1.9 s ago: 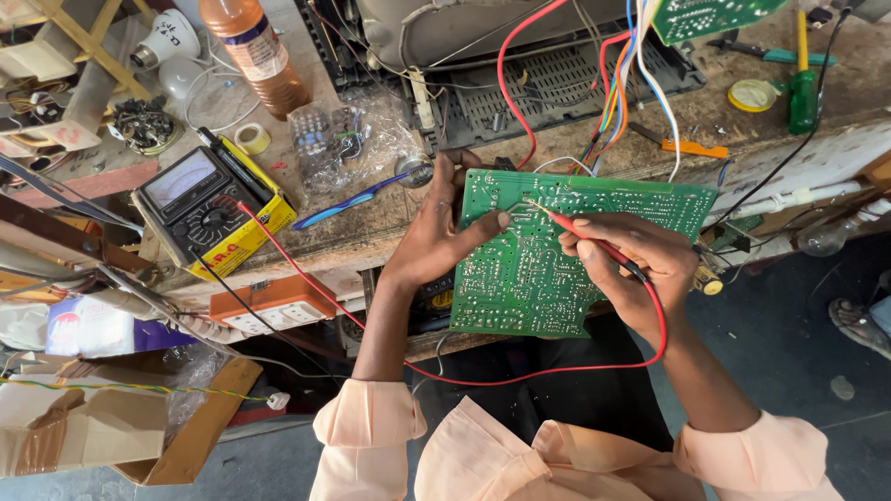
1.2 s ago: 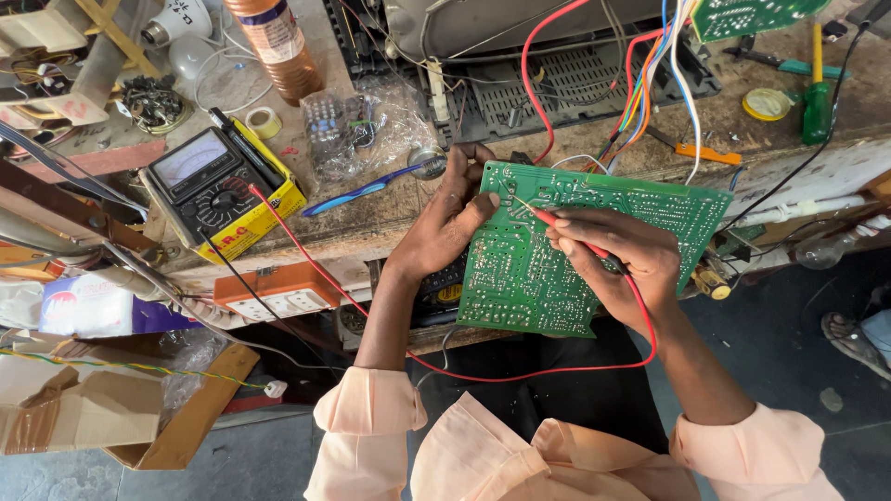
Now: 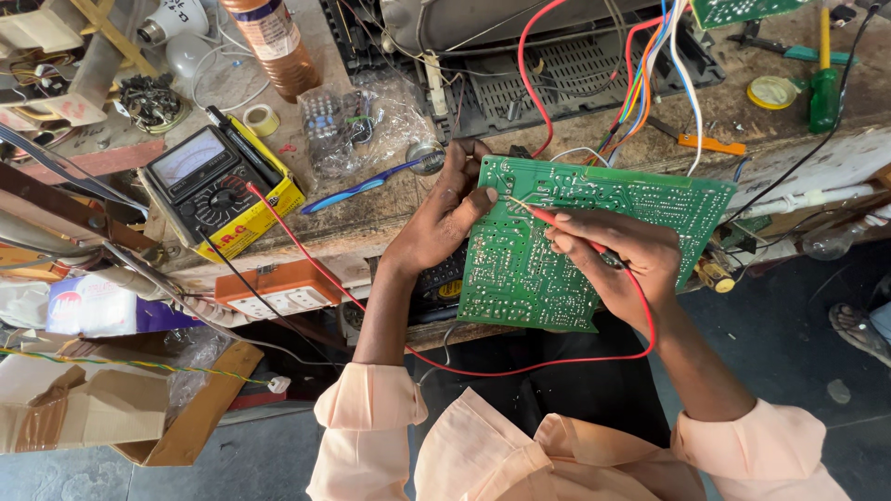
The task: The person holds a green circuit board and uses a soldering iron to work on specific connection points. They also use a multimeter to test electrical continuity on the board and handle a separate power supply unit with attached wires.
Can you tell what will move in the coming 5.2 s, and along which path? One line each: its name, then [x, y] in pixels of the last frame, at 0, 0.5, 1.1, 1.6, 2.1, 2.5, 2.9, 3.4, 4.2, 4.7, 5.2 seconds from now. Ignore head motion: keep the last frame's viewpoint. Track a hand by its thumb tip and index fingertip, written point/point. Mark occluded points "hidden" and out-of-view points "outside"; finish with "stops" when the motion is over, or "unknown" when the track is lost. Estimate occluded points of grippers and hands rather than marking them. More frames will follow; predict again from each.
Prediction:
red multimeter probe: [565, 228] [567, 231] [571, 234] [579, 234] [833, 137] [799, 96] [791, 93] [791, 89] [675, 219] [595, 236] [596, 234]
left hand: [492, 190]/[489, 153] [491, 191]/[487, 149] [492, 192]/[489, 149] [497, 191]/[493, 149] [487, 192]/[482, 170] [487, 187]/[483, 165] [486, 185]/[482, 162] [485, 185]/[480, 161] [485, 188]/[482, 148] stops
right hand: [560, 238]/[558, 218] [565, 243]/[569, 222] [572, 246]/[575, 233] [581, 248]/[582, 228] [814, 137]/[838, 117] [793, 98]/[797, 84] [786, 100]/[786, 91] [788, 96]/[784, 92] [679, 223]/[672, 205] [584, 237]/[578, 216] [588, 237]/[584, 218]

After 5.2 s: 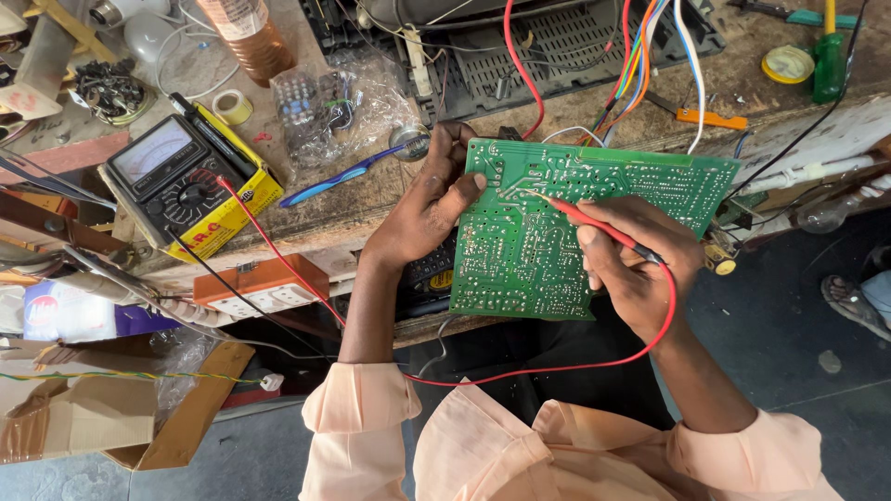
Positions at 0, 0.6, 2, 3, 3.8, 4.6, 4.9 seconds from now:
red multimeter probe: [594, 224] [587, 222] [559, 222] [556, 230] stops
left hand: [480, 178]/[473, 129] [480, 179]/[476, 133] [482, 185]/[477, 148] [481, 182]/[478, 144] [482, 183]/[479, 141] stops
right hand: [586, 227]/[582, 207] [578, 228]/[574, 206] [601, 230]/[597, 208] [578, 239]/[576, 222] [582, 243]/[580, 225] [591, 241]/[591, 222] [590, 242]/[589, 224]

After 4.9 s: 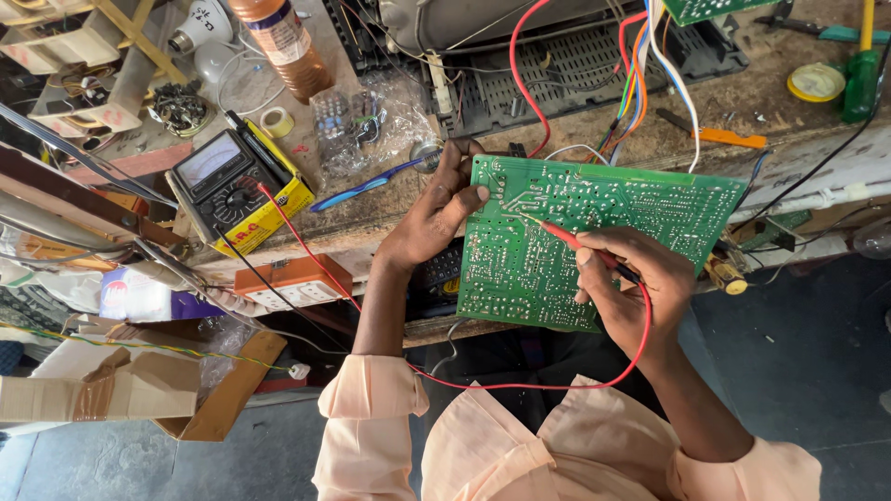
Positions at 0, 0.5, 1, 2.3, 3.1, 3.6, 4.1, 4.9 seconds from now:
large green circuit board: [588, 244] [586, 245] [586, 245] [581, 240] [581, 236] [565, 237] stops
red multimeter probe: [575, 244] [562, 231] [561, 226] [560, 208] [576, 382] stops
right hand: [581, 252]/[581, 235] [564, 246]/[560, 228] [560, 242]/[559, 221] [560, 231]/[558, 215] [683, 376]/[629, 345] outside unknown

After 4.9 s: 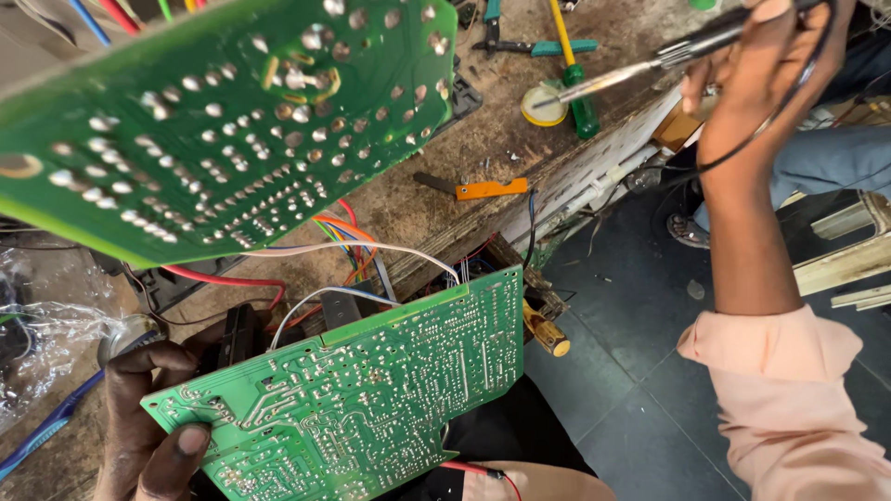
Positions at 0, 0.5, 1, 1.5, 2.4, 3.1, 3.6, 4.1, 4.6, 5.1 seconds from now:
large green circuit board: [359, 397] [358, 400] [355, 406] [352, 409] [350, 408] [354, 407] [352, 405] stops
black-handled soldering iron: [675, 54] [672, 84] [618, 109] [616, 103] [611, 107] [628, 117] [615, 119] [612, 129] [607, 120] [607, 130]
left hand: [211, 420]/[186, 355] [212, 428]/[192, 363] [201, 437]/[184, 368] [195, 439]/[183, 366] [193, 436]/[176, 366] [196, 436]/[181, 365] [190, 434]/[180, 367] [192, 436]/[180, 366] [189, 438]/[175, 365] [187, 443]/[174, 367]
right hand: [771, 26]/[749, 29] [765, 38]/[745, 53] [684, 75]/[674, 83] [695, 76]/[677, 67] [691, 75]/[679, 70] [685, 128]/[651, 144] [699, 102]/[675, 103] [697, 120]/[671, 111] [690, 108]/[678, 103] [674, 116]/[643, 124]

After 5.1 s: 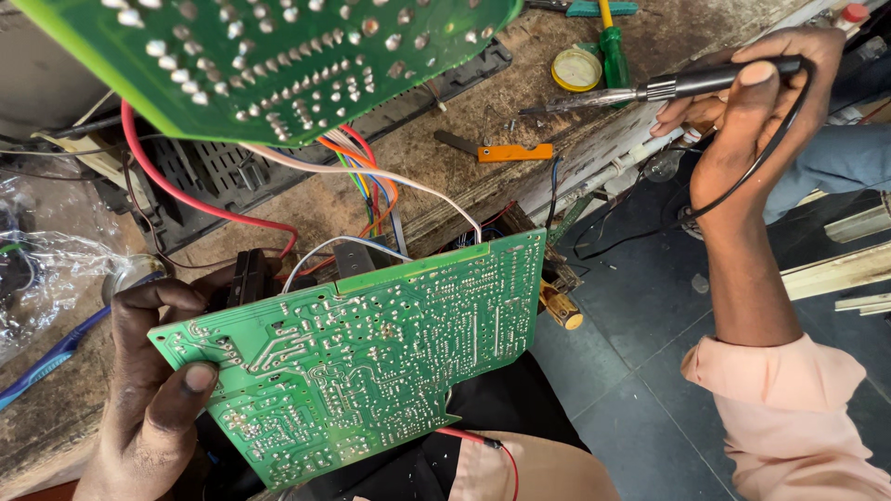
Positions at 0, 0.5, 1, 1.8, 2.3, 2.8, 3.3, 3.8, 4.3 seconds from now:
large green circuit board: [368, 356] [371, 356] [366, 350] [363, 351] [421, 339] [369, 335] stops
black-handled soldering iron: [664, 89] [683, 79] [705, 84] [693, 90] [597, 184] [433, 346] [385, 369] [391, 373] [386, 358]
left hand: [208, 371]/[196, 296] [212, 369]/[200, 297] [211, 364]/[199, 296] [204, 364]/[192, 296] [252, 328]/[240, 268] [218, 331]/[164, 239] [220, 326]/[170, 230] [221, 327]/[175, 228] [221, 325]/[194, 230]
right hand: [745, 76]/[704, 86] [780, 64]/[754, 87] [824, 63]/[811, 65] [817, 68]/[795, 85] [762, 138]/[709, 136] [564, 385]/[553, 312] [488, 418]/[506, 324] [475, 439]/[512, 331] [479, 404]/[493, 319]

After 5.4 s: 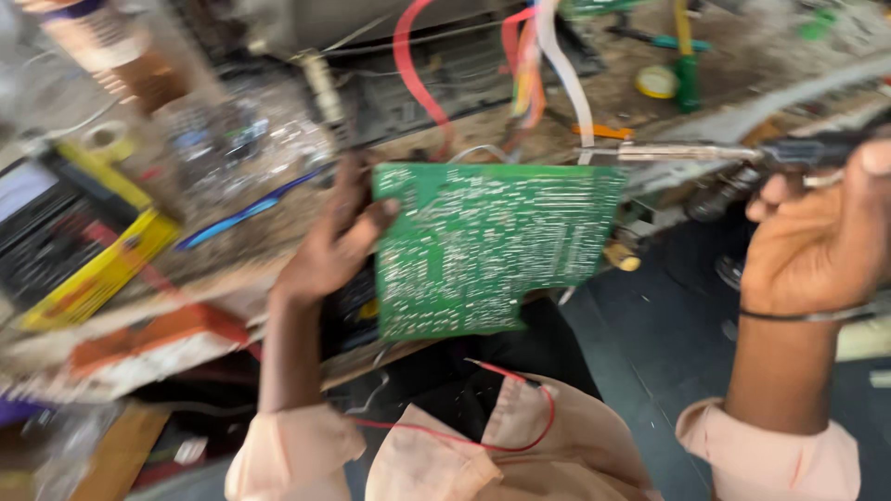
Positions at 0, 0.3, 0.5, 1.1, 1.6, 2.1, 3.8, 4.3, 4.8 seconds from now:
black-handled soldering iron: [773, 152] [844, 127] [814, 109] [784, 105] [775, 102] [756, 91] hidden hidden hidden
left hand: [392, 205]/[387, 159] [397, 199]/[393, 176] [402, 202]/[399, 173] [393, 208]/[388, 176] [400, 206]/[395, 171] [399, 206]/[394, 172] [399, 203]/[392, 173] [406, 202]/[400, 171] [397, 204]/[391, 172]
right hand: [866, 157]/[828, 158] outside [874, 106]/[880, 112] [837, 101]/[852, 98] [826, 104]/[836, 96] [825, 92]/[806, 100] unknown

